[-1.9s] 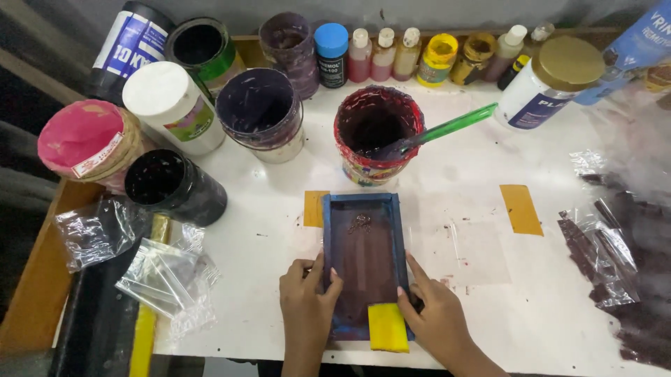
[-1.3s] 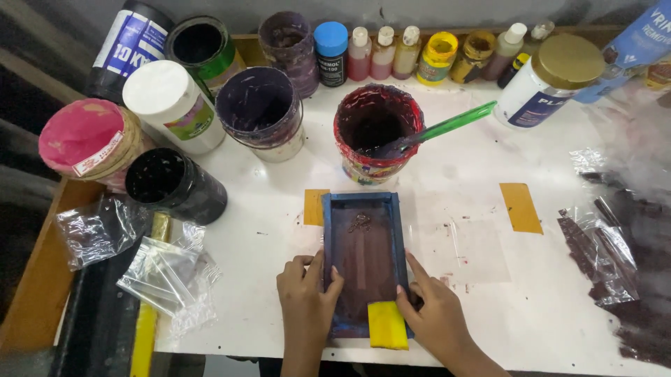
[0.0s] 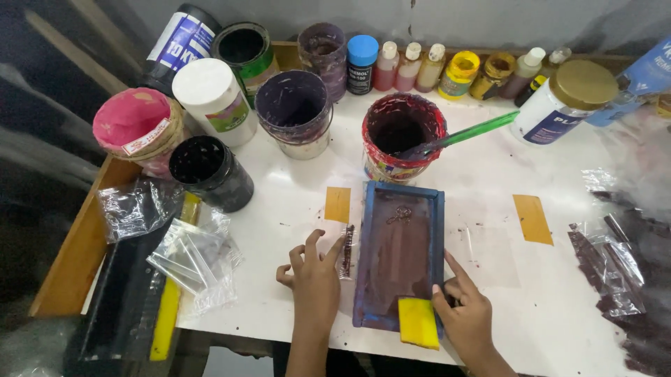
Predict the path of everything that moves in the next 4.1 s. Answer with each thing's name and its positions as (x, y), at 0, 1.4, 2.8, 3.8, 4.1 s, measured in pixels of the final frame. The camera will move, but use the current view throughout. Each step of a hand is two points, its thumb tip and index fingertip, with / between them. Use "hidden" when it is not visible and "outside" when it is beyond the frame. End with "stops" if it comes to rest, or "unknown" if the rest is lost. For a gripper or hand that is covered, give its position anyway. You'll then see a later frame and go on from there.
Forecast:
blue screen-printing frame: (399, 258) (380, 258) (313, 290) (373, 267) (379, 255)
left hand: (323, 269)/(344, 241) (352, 265)/(341, 245) (275, 302)/(270, 280) (340, 278)/(332, 250) (349, 264)/(341, 238)
right hand: (434, 289)/(450, 254) (410, 288)/(422, 251) (429, 284)/(431, 253) (426, 287)/(433, 253) (408, 284)/(417, 251)

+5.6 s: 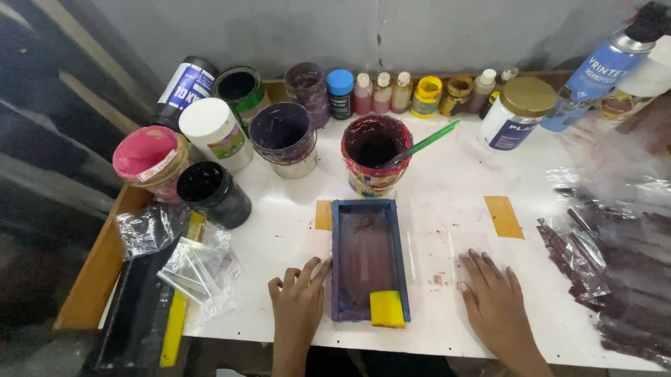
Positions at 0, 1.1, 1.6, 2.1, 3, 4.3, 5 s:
small yellow squeegee: (387, 309) (387, 309) (387, 309) (387, 309) (385, 228) (377, 231) (371, 231)
left hand: (322, 286)/(326, 261) (329, 285)/(327, 267) (319, 270)/(320, 248) (332, 269)/(332, 244) stops
right hand: (464, 287)/(462, 258) (466, 284)/(465, 254) (471, 280)/(474, 253) (457, 300)/(458, 269) (383, 229)/(385, 214) (376, 231)/(376, 219) (379, 234)/(372, 224)

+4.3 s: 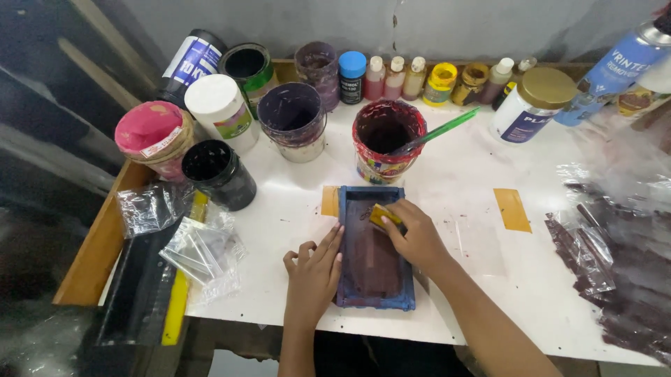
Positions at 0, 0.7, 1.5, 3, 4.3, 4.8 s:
small yellow squeegee: (385, 219) (378, 219) (384, 214) (377, 227) (377, 230) (377, 218)
left hand: (339, 255)/(342, 229) (339, 256)/(342, 229) (340, 256)/(341, 229) (341, 242)/(342, 234) stops
right hand: (382, 219)/(382, 207) (384, 223)/(377, 212) (389, 212)/(388, 206) (376, 228)/(378, 226) (374, 231)/(377, 229) (375, 223)/(373, 215)

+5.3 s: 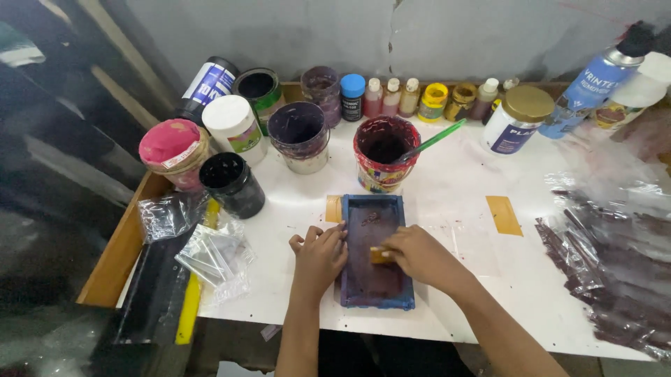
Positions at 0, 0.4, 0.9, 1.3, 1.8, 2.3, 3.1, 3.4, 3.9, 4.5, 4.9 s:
small yellow squeegee: (382, 256) (378, 247) (374, 229) (379, 270) (378, 262) (376, 255) (375, 284) (374, 239) (376, 253) (379, 257) (378, 274)
right hand: (389, 254)/(385, 253) (379, 251)/(376, 248) (377, 234)/(368, 229) (382, 273)/(372, 268) (379, 281)/(373, 262) (378, 274)/(372, 256) (391, 285)/(371, 282) (381, 247)/(370, 238) (391, 260)/(376, 256) (391, 261)/(377, 257) (383, 277)/(379, 283)

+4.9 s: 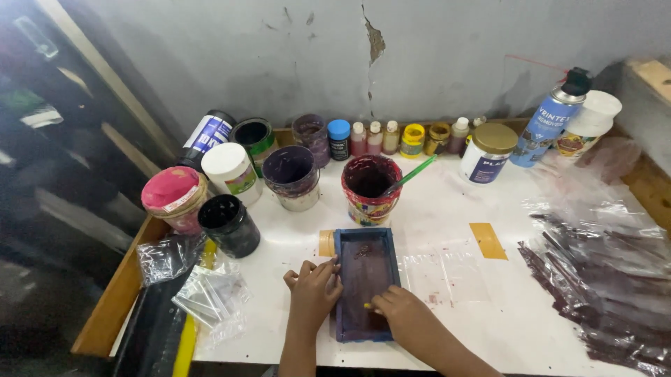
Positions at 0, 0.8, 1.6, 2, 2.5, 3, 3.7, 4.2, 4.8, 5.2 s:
small yellow squeegee: (373, 306) (375, 290) (371, 308) (370, 293) (369, 283) (373, 289) (368, 312) (364, 276) (369, 288) (371, 276)
right hand: (379, 308)/(376, 314) (382, 296)/(372, 289) (388, 312)/(365, 305) (381, 300)/(368, 294) (376, 287)/(368, 283) (379, 293)/(369, 287) (377, 323)/(367, 314) (366, 281)/(363, 277) (379, 297)/(367, 285) (380, 279)/(366, 272)

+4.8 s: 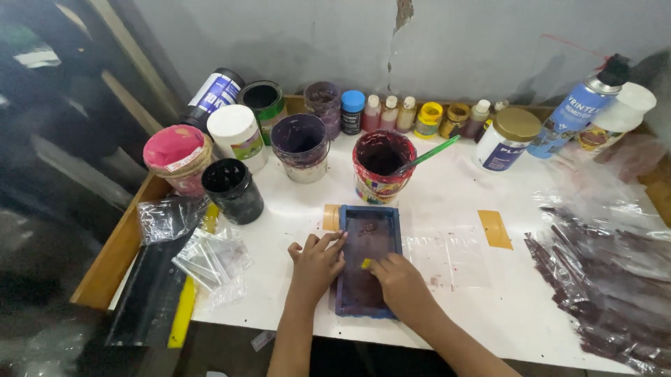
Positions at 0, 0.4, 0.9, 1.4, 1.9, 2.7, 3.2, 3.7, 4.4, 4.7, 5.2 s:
small yellow squeegee: (370, 265) (373, 254) (372, 289) (370, 290) (372, 287) (375, 267) (375, 265) (374, 260) (373, 244) (372, 274) (371, 241)
right hand: (379, 274)/(368, 262) (382, 257)/(368, 249) (387, 294)/(371, 288) (383, 299)/(370, 291) (380, 297)/(369, 289) (383, 271)/(373, 264) (385, 270)/(373, 265) (384, 264)/(374, 260) (378, 249)/(367, 242) (378, 285)/(369, 274) (373, 243)/(371, 243)

